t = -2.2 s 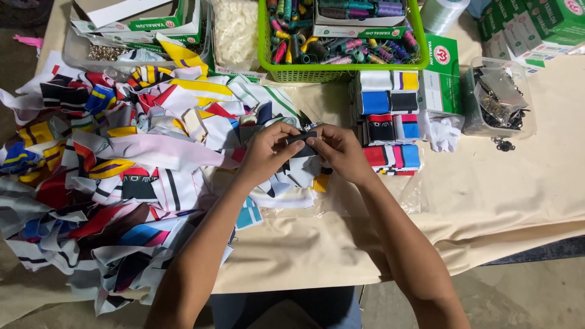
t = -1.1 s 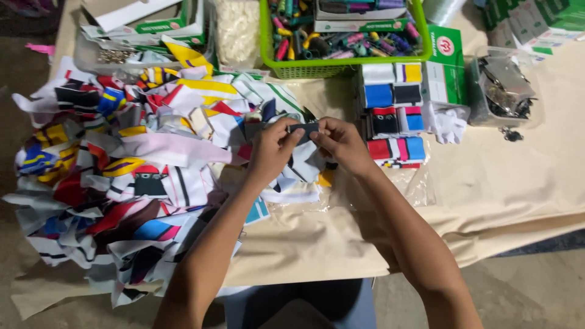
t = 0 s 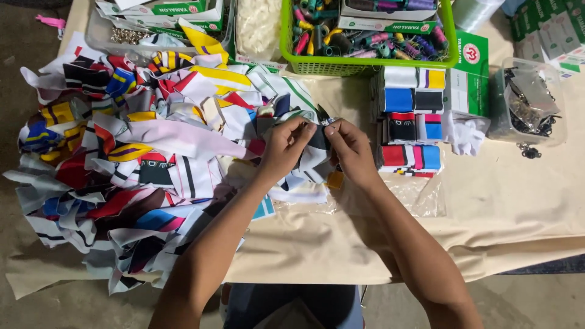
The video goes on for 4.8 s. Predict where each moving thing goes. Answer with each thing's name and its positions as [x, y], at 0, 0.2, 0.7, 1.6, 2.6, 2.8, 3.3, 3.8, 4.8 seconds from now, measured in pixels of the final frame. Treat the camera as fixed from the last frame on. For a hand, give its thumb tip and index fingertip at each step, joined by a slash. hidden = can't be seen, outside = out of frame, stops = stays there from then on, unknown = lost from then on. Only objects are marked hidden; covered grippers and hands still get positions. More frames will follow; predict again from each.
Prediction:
black and gray fabric strip: [317, 141] [320, 141] [314, 139] [315, 130] [318, 144] [319, 144] [319, 134] stops
left hand: [313, 123]/[314, 139] [318, 129]/[317, 139] [312, 124]/[313, 134] [312, 129]/[311, 137] [305, 133]/[314, 132] [310, 132]/[316, 131] [312, 133]/[313, 121] [313, 130]/[312, 133] [308, 134]/[312, 128]
right hand: [328, 127]/[325, 142] [332, 124]/[328, 143] [320, 133]/[319, 140] [323, 129]/[321, 136] [339, 131]/[327, 130] [341, 136]/[324, 131] [326, 131]/[320, 136] [322, 133]/[320, 140] [331, 134]/[322, 132]

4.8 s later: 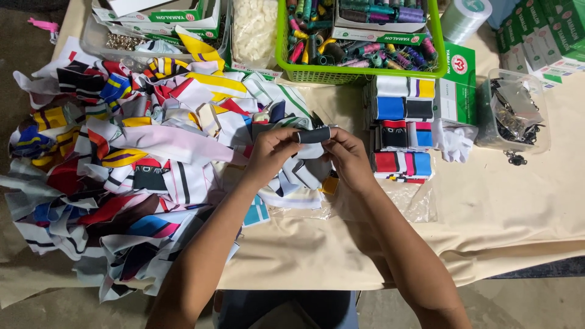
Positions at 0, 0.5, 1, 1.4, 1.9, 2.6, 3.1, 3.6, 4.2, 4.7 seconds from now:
black and gray fabric strip: [313, 138] [316, 151] [312, 150] [302, 148] [257, 149] [308, 150] [310, 146] [308, 146] [311, 153] [310, 150]
left hand: [302, 142]/[306, 137] [315, 146]/[314, 140] [308, 140]/[310, 138] [298, 130]/[299, 126] [236, 101]/[237, 98] [309, 142]/[309, 143] [306, 142]/[305, 143] [293, 130]/[300, 139] [312, 143]/[314, 129] [314, 142]/[310, 144]
right hand: [325, 142]/[316, 140] [330, 140]/[323, 128] [319, 139]/[316, 135] [288, 167]/[285, 161] [293, 201]/[280, 200] [320, 140]/[316, 143] [319, 142]/[314, 137] [326, 141]/[318, 134] [331, 138]/[320, 120] [322, 136]/[317, 137]

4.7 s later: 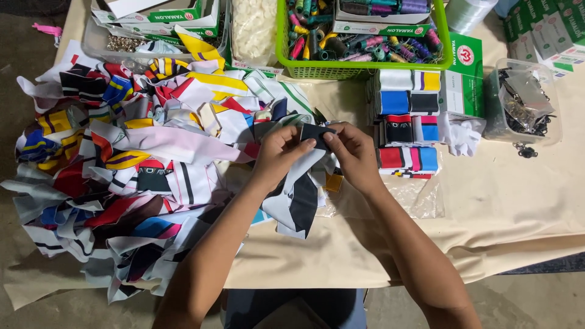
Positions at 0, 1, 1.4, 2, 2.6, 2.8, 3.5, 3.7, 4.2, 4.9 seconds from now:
left hand: [318, 139]/[314, 140] [311, 135]/[314, 132] [311, 133]/[309, 135] [310, 132]/[309, 138] [306, 126]/[303, 134] [304, 128]/[303, 136] [306, 131]/[307, 141] [306, 134]/[307, 138] [303, 134]/[308, 130] [315, 138]/[316, 134]
right hand: [326, 132]/[321, 133] [325, 136]/[332, 107] [317, 139]/[315, 139] [329, 132]/[321, 146] [314, 139]/[308, 141] [316, 141]/[310, 141] [317, 141]/[314, 138] [316, 142]/[314, 137] [326, 139]/[321, 136] [322, 140]/[320, 135]

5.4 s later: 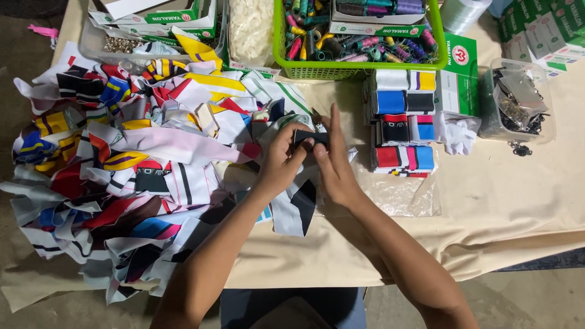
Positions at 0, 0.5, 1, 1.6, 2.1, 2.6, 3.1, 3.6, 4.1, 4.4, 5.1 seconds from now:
black and gray fabric strip: [310, 141] [307, 141] [307, 146] [303, 142] [304, 147] [302, 152] [305, 148] [304, 146] [308, 134] [307, 133] [370, 123]
left hand: [309, 138]/[311, 133] [307, 134]/[312, 131] [301, 131]/[305, 132] [299, 132]/[299, 127] [301, 137]/[303, 132] [292, 137]/[302, 128] [305, 137]/[304, 130] [305, 136]/[302, 132] [301, 134]/[307, 130] [299, 129]/[305, 127] [267, 159]/[287, 144]
right hand: [317, 140]/[335, 100] [318, 132]/[308, 135] [317, 131]/[308, 134] [312, 137]/[308, 138] [317, 134]/[311, 133] [315, 133]/[308, 127] [328, 136]/[311, 128] [317, 133]/[313, 130] [315, 134]/[312, 115] [313, 132]/[309, 133] [446, 101]/[444, 98]

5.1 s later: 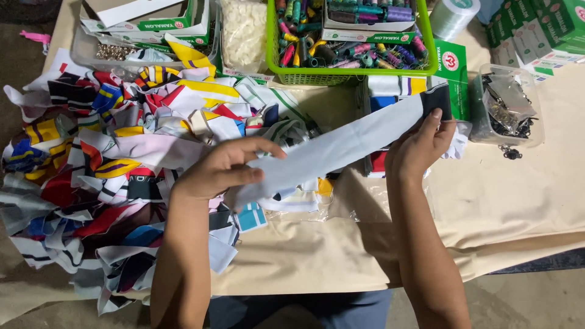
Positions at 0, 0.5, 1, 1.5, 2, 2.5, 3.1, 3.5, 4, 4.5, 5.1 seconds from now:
black and gray fabric strip: [366, 135] [309, 143] [302, 148] [303, 145] [306, 142] [308, 154] [302, 147] [295, 146] [278, 135] [297, 154] [298, 152]
left hand: [264, 173]/[284, 157] [305, 150]/[306, 144] [292, 142]/[297, 142] [293, 138]/[297, 138] [303, 146]/[306, 138] [307, 146]/[305, 142] [299, 144]/[300, 144] [287, 119]/[286, 119] [242, 84]/[240, 87] [295, 150]/[293, 144] [296, 152]/[296, 147]
right hand: [439, 113]/[438, 109] [317, 142]/[312, 139] [307, 147]/[299, 150] [308, 149]/[302, 149] [314, 145]/[309, 142] [321, 144]/[310, 131] [310, 148]/[308, 146] [288, 177]/[285, 176] [302, 186]/[307, 192] [303, 156]/[300, 156] [303, 153]/[300, 150]

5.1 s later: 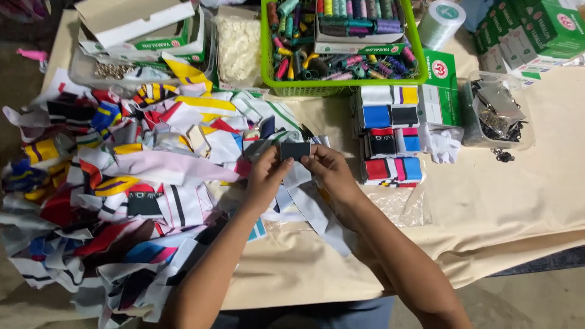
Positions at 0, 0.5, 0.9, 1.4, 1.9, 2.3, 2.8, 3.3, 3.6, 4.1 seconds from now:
black and gray fabric strip: [295, 157] [297, 168] [298, 164] [293, 159] [296, 156] [295, 156] [301, 164] [296, 152] [263, 144] [299, 157]
left hand: [293, 158]/[294, 153] [287, 154]/[292, 152] [293, 161]/[288, 144] [293, 156]/[293, 152] [296, 158]/[296, 150] [288, 158]/[293, 153] [295, 157]/[297, 153] [288, 143]/[288, 138] [221, 75]/[220, 72] [294, 152]/[298, 150]
right hand: [301, 158]/[298, 155] [310, 160]/[296, 150] [301, 156]/[297, 152] [305, 152]/[303, 155] [300, 156]/[296, 156] [302, 152]/[296, 149] [303, 160]/[302, 145] [288, 163]/[288, 143] [282, 210]/[276, 222] [303, 157]/[300, 157]

